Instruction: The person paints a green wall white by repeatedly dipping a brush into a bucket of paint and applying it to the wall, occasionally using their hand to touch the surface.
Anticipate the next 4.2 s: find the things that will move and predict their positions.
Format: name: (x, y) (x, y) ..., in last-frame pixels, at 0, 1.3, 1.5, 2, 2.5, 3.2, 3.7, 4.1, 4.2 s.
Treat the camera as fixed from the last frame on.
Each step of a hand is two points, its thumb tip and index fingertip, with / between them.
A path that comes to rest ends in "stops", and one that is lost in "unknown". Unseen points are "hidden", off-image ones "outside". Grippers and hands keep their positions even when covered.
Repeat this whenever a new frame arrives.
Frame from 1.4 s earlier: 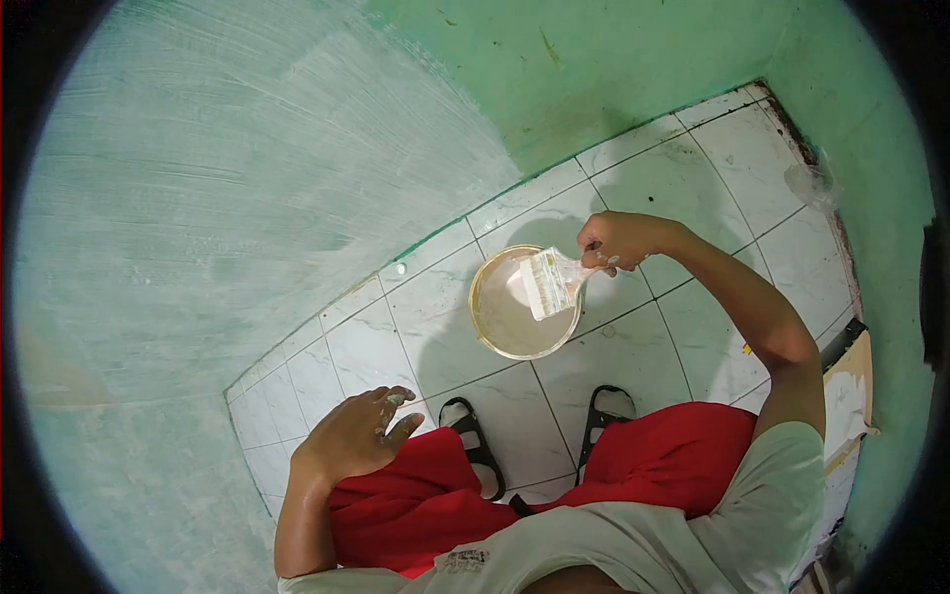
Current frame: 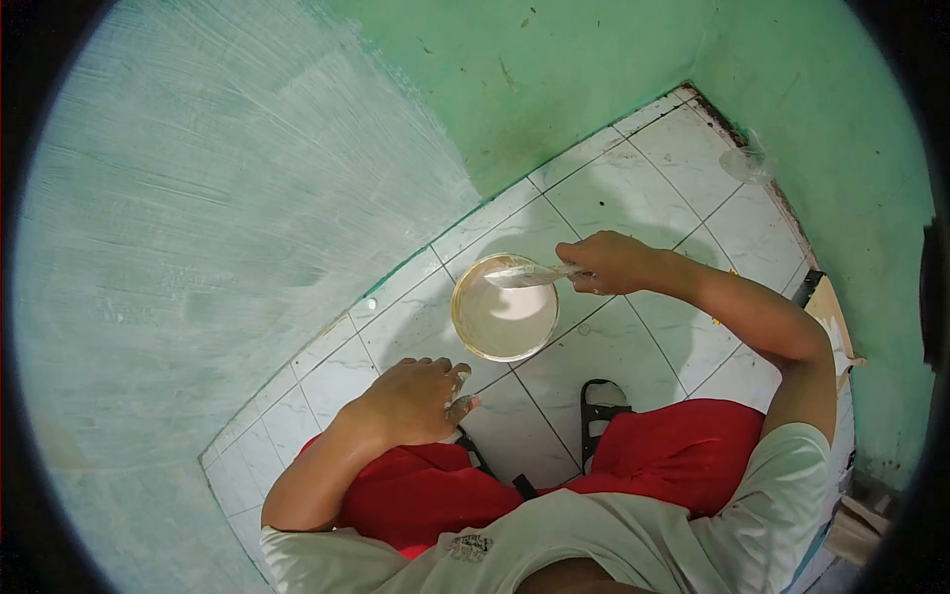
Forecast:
wide paintbrush with wooden handle: (531, 275) (529, 301) (527, 288) (529, 284) (534, 299) stops
left hand: (473, 400)/(459, 374) (442, 384)/(432, 362) (444, 386)/(432, 365) (445, 390)/(434, 367) (403, 119)/(390, 37) (393, 49)/outside (382, 36)/outside (427, 89)/(445, 47) (435, 185)/(436, 173)
right hand: (580, 285)/(576, 264) (576, 313)/(569, 291) (577, 309)/(564, 285) (581, 305)/(563, 284) (582, 311)/(563, 291) stops

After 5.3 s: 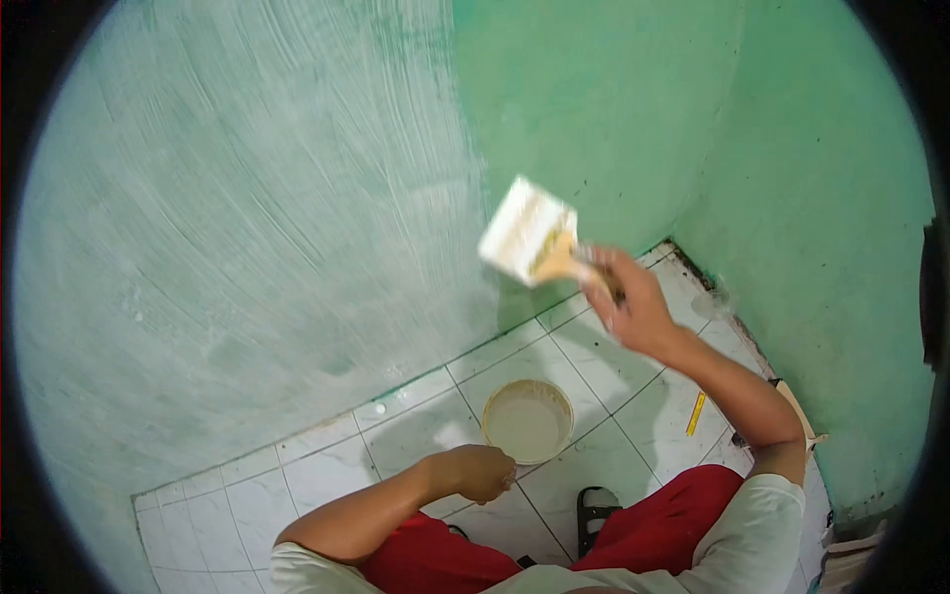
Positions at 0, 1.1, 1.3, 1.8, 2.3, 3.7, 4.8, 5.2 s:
wide paintbrush with wooden handle: (543, 242) (517, 237) (494, 145) (445, 58) outside hidden outside hidden
right hand: (589, 283)/(584, 251) (536, 256)/(543, 248) (521, 125)/(524, 133) outside outside outside outside unknown

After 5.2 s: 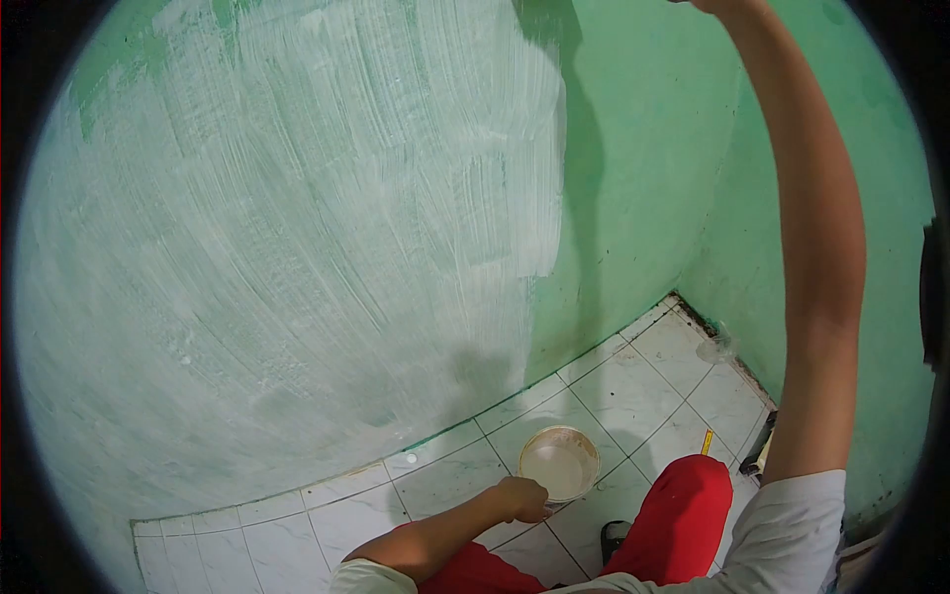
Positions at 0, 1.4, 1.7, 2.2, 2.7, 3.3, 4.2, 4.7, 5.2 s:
wide paintbrush with wooden handle: hidden outside (548, 95) (555, 0) (556, 6) outside (494, 151) (548, 41) (564, 310)

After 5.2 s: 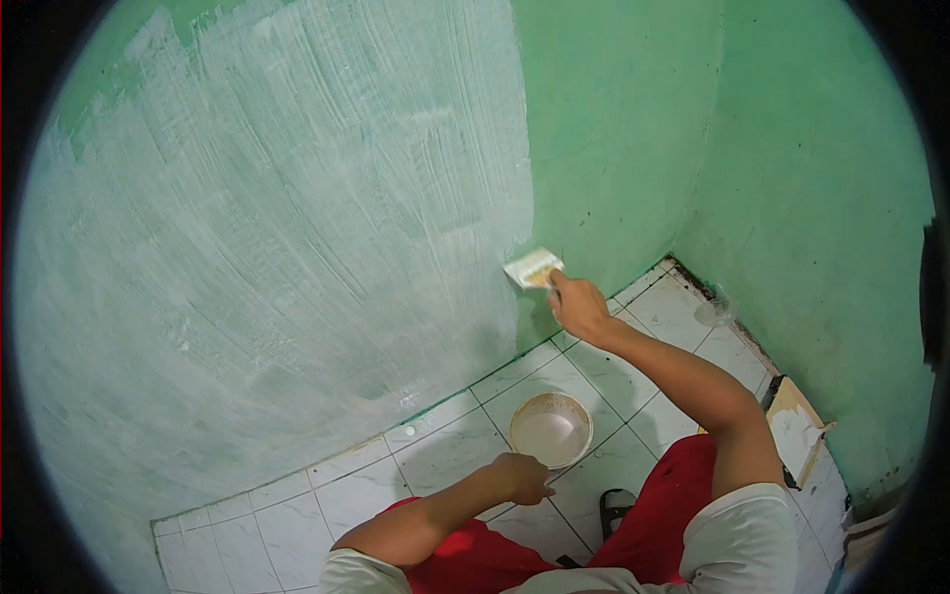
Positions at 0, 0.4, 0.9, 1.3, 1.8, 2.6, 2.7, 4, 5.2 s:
wide paintbrush with wooden handle: (540, 272) (499, 198) (507, 218) (512, 232) (542, 322) (531, 223) (529, 233) (560, 426) (559, 415)
left hand: (550, 495)/(527, 489) (554, 494)/(531, 487) (537, 498)/(510, 494) (498, 505)/(474, 506) (509, 496)/(478, 502) (516, 486)/(485, 494) (515, 486)/(485, 494) (510, 495)/(481, 500) (505, 505)/(482, 507)
right hand: (552, 298)/(552, 282) (525, 186)/(529, 185) (510, 48)/(527, 46) (528, 268)/(530, 251) (552, 322)/(555, 315) (544, 252)/(549, 251) (541, 263)/(546, 262) (578, 424)/(570, 421) (585, 417)/(576, 412)

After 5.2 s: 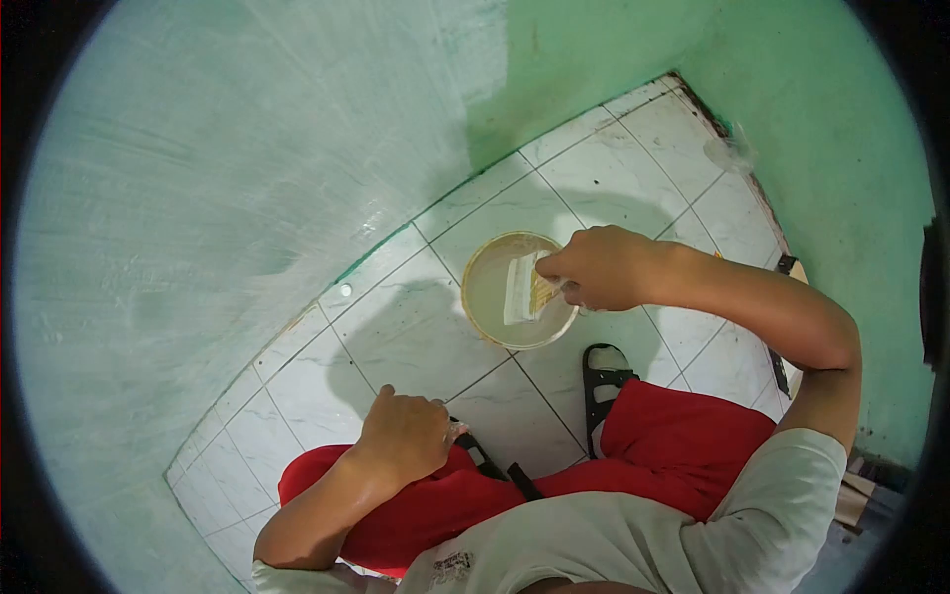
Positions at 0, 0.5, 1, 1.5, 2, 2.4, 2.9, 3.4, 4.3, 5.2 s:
wide paintbrush with wooden handle: (534, 287) (567, 294) (584, 296) hidden hidden hidden (577, 279) (547, 284) (552, 275) (533, 287)
left hand: (458, 433)/(427, 433) (477, 423)/(438, 424) (486, 229)/(478, 238) (530, 172)/(519, 167) (508, 206)/(494, 200) (646, 180)/(640, 180) (410, 339)/(409, 343) (401, 385)/(385, 368) (393, 419)/(376, 396) (400, 416)/(381, 391)
right hand: (576, 294)/(561, 281) (605, 297)/(598, 287) (614, 286)/(602, 284) (609, 284)/(599, 284) (615, 284)/(604, 281) (608, 283)/(593, 282) (617, 286)/(594, 272) (590, 289)/(589, 278) (591, 279)/(589, 267) (584, 304)/(562, 293)

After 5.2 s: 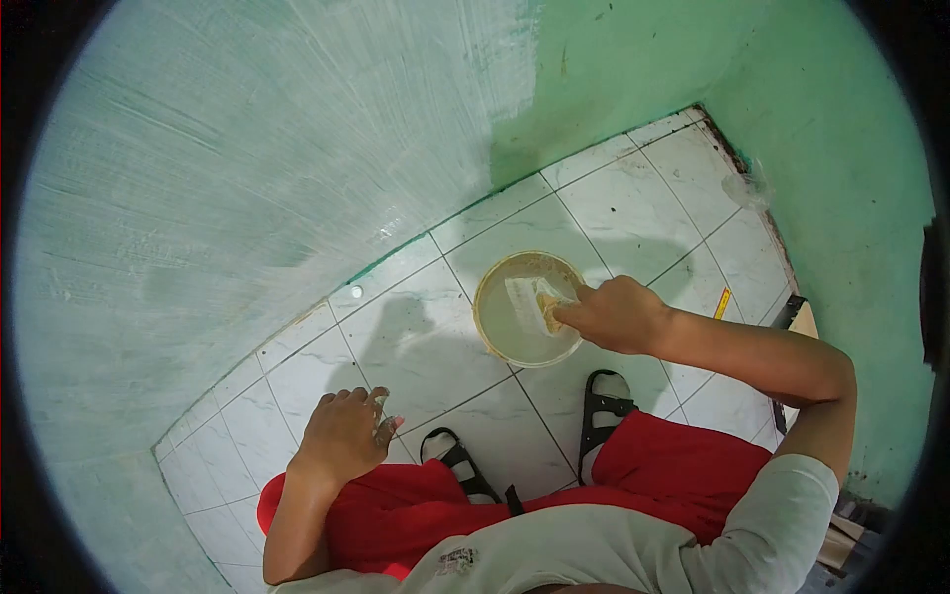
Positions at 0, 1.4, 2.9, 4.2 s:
wide paintbrush with wooden handle: (542, 307) (553, 323) (514, 196) (528, 128)
left hand: (397, 420)/(381, 394) (394, 426)/(378, 399) (389, 403)/(374, 387) (422, 395)/(403, 375)
right hand: (590, 328)/(570, 316) (595, 343)/(573, 323) (517, 208)/(535, 200) (543, 139)/(555, 134)

